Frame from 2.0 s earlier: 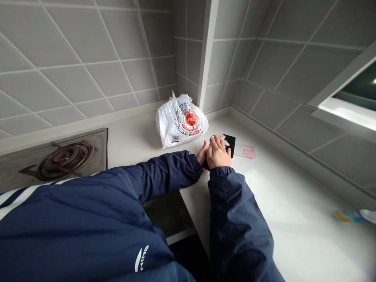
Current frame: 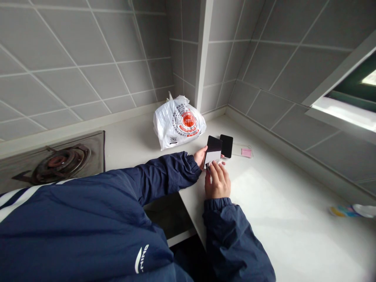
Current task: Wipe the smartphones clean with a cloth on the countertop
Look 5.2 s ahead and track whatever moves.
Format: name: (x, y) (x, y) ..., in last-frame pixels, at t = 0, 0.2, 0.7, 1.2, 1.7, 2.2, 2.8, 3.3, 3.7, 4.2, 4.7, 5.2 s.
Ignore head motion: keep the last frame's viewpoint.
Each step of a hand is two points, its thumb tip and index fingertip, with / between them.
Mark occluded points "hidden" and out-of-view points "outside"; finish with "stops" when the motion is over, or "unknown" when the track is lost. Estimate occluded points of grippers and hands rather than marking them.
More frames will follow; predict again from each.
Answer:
white smartphone: (213, 154) (214, 153) (219, 154) (221, 153) (217, 153) (213, 151) stops
small white cloth: (217, 165) (215, 171) (218, 176) (214, 172) (208, 177) (221, 169) (225, 173) (239, 178) (219, 171) (217, 165) (220, 163) (214, 164)
left hand: (207, 147)/(223, 153) (207, 146)/(224, 155) (215, 150)/(219, 144) (210, 147)/(222, 149) (209, 145)/(228, 153) (205, 144)/(223, 148) (207, 144)/(224, 151) (207, 144)/(226, 152) stops
right hand: (208, 172)/(208, 164) (211, 171)/(213, 164) (218, 170)/(221, 163) (227, 167)/(226, 167) (212, 170)/(210, 169) (226, 169)/(224, 167) (230, 165)/(229, 166) (251, 163)/(247, 170) (213, 169)/(214, 171) (211, 173)/(215, 158) (208, 173)/(209, 163) (202, 175)/(203, 163)

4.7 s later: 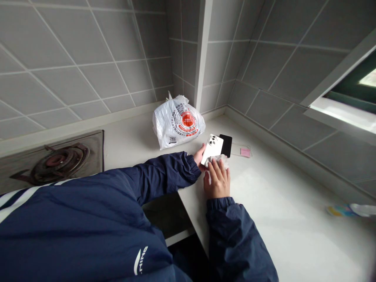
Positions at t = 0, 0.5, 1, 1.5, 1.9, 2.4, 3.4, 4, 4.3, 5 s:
small white cloth: (219, 163) (213, 164) (216, 165) (215, 163) (212, 164) (214, 165) (212, 161) (213, 162) (211, 161) (214, 164)
right hand: (207, 173)/(208, 163) (201, 175)/(202, 163) (205, 174)/(210, 159) (203, 178)/(207, 159) (202, 179)/(205, 160) (203, 179)/(206, 160) (203, 179)/(205, 160) (204, 179)/(207, 159) (205, 180)/(206, 158) (206, 181)/(208, 158)

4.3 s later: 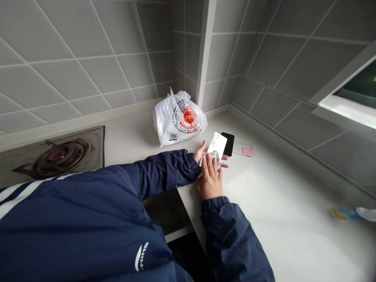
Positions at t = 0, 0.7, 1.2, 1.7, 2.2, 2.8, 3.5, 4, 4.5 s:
small white cloth: (212, 160) (215, 162) (215, 161) (214, 160) (217, 157) (214, 155) (219, 144) (224, 140) (228, 142)
left hand: (205, 143)/(227, 151) (206, 143)/(228, 150) (206, 143)/(228, 150) (207, 143)/(228, 151) (207, 143)/(227, 152) (205, 142)/(226, 152) (207, 141)/(224, 143) (207, 142)/(222, 148) (209, 142)/(224, 150)
right hand: (205, 178)/(207, 156) (207, 179)/(209, 156) (206, 179)/(209, 156) (204, 180)/(207, 155) (205, 178)/(209, 152) (203, 174)/(205, 151) (207, 153)/(212, 142) (211, 145)/(217, 135) (213, 146)/(224, 137)

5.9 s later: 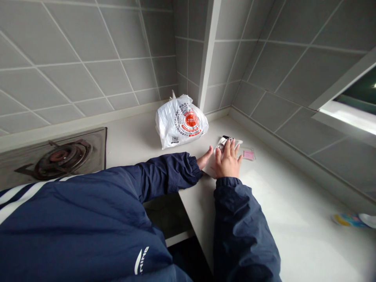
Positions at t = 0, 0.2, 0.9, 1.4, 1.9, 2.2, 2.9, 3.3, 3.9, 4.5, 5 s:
white smartphone: (217, 159) (217, 158) (213, 153) stops
small white cloth: (231, 146) (227, 144) (213, 164) (210, 164) (214, 165) (216, 164) (215, 165) (216, 164) (216, 166) (212, 165) (211, 166)
left hand: (211, 146)/(227, 152) (211, 146)/(224, 145) (204, 142)/(225, 150) (203, 142)/(223, 149) (209, 147)/(224, 153) (211, 148)/(224, 153) (213, 149)/(225, 154) (212, 149)/(225, 153) (212, 150)/(224, 154) (204, 144)/(223, 149) (204, 144)/(225, 150)
right hand: (218, 149)/(227, 139) (213, 151)/(220, 139) (202, 173)/(202, 161) (200, 174)/(201, 162) (204, 172)/(209, 161) (203, 173)/(208, 161) (206, 176)/(209, 161) (206, 176)/(208, 162) (207, 176)/(208, 163) (204, 180)/(206, 162) (204, 180)/(206, 162)

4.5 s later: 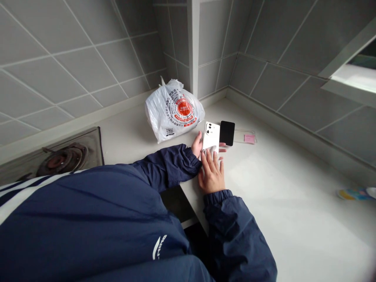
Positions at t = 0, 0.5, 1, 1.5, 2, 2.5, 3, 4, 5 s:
white smartphone: (210, 142) (211, 142) (214, 141) (218, 142) (218, 147) (217, 142) (219, 143) (221, 145) (218, 144)
small white cloth: (211, 154) (210, 155) (211, 146) (218, 133) (236, 138) (226, 140) (226, 142) (219, 143) (221, 146)
left hand: (200, 133)/(222, 136) (201, 133)/(223, 137) (201, 134)/(225, 140) (204, 134)/(216, 126) (208, 137)/(227, 139) (213, 140)/(227, 142) unknown
right hand: (203, 169)/(205, 152) (204, 170)/(204, 152) (203, 166)/(203, 144) (207, 144)/(209, 129) (219, 145)/(232, 132) (214, 154)/(219, 140) (217, 155)/(222, 139) (206, 153)/(211, 138) (208, 154)/(214, 140)

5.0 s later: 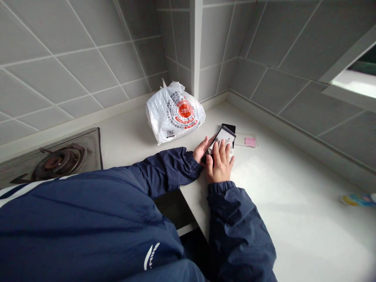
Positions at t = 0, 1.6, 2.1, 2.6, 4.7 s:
white smartphone: (219, 146) (221, 147) (220, 155) (219, 156) (216, 148)
small white cloth: (222, 149) (219, 148) (243, 142) (232, 142) (212, 157)
left hand: (207, 138)/(221, 135) (210, 141)/(227, 142) (221, 155)/(229, 143) (214, 141)/(229, 140) (200, 134)/(221, 137)
right hand: (209, 157)/(215, 143) (204, 159)/(210, 144) (224, 152)/(238, 136) (214, 155)/(225, 138) (197, 169)/(199, 153)

